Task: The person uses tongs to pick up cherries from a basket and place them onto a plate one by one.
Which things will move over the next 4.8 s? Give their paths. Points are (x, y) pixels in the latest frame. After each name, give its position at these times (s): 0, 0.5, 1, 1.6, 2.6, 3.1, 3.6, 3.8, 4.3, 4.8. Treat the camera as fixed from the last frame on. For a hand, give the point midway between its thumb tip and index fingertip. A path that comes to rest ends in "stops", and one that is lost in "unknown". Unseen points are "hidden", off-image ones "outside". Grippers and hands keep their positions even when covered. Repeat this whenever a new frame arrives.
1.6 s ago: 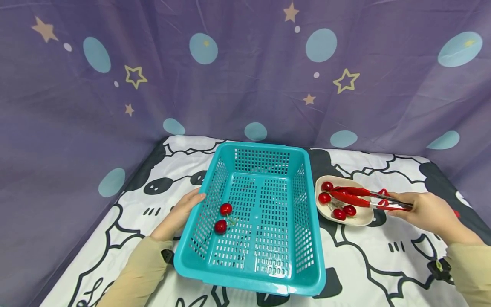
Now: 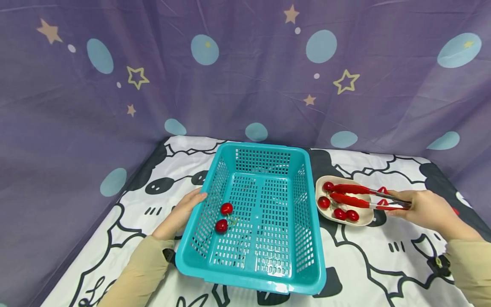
red and steel tongs: (371, 199) (373, 192) (371, 185) (361, 173) (300, 165) (265, 180) (258, 187) (257, 189) (255, 191) (253, 194)
red cherry: (338, 194) (341, 204) stops
right hand: (382, 204) (385, 199) (380, 190) (369, 177) (309, 166) (269, 178) (259, 187) (258, 189) (255, 190) (257, 196)

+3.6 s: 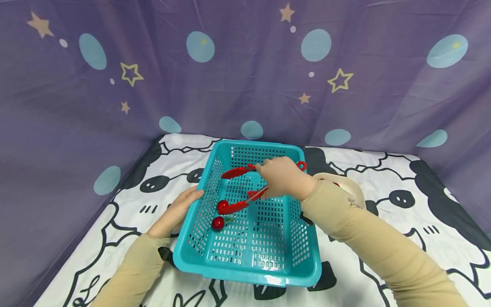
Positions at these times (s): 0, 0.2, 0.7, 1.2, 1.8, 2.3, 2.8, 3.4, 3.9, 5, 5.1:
red and steel tongs: (253, 183) (252, 186) (250, 188) (248, 190) (247, 189) (251, 182) (265, 179) (281, 182) (297, 181) (346, 178) (354, 179)
red cherry: (222, 206) (222, 206) (222, 206) (221, 206) (220, 205) (221, 195) (232, 185) (245, 183) (261, 178) (309, 170) (318, 169)
right hand: (254, 183) (252, 186) (250, 186) (252, 192) (249, 188) (255, 180) (273, 176) (291, 182) (310, 182) (361, 185) (368, 186)

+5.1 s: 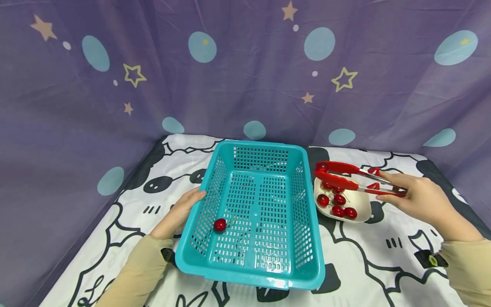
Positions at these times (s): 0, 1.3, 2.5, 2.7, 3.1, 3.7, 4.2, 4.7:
red and steel tongs: (359, 180) (382, 195) (384, 189) (386, 185) (373, 171) (313, 155) (266, 177) (255, 198)
red cherry: (321, 170) (350, 190) (352, 197) stops
right hand: (373, 187) (393, 201) (398, 196) (397, 192) (383, 176) (324, 159) (275, 175) (258, 194)

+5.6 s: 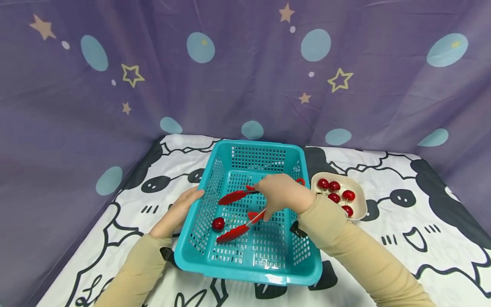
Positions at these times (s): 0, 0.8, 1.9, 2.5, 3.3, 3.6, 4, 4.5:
red and steel tongs: (251, 207) (248, 206) (248, 197) (259, 192) (295, 181) (317, 178) (347, 179) (371, 190)
red cherry: (219, 224) (219, 220) (222, 205) (229, 199) (258, 179) (279, 173) (311, 172) (337, 182)
right hand: (253, 205) (252, 207) (253, 196) (265, 189) (308, 184) (331, 182) (362, 185) (385, 195)

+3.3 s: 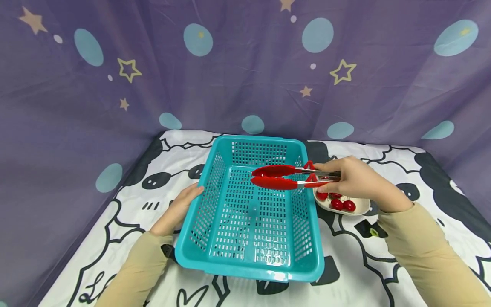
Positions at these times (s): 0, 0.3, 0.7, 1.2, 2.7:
red and steel tongs: (297, 177) (319, 174) (350, 175) (374, 186) (380, 193)
red cherry: (259, 176) (280, 169) (312, 168) (339, 178) (348, 187)
right hand: (310, 180) (334, 178) (365, 180) (388, 190) (395, 201)

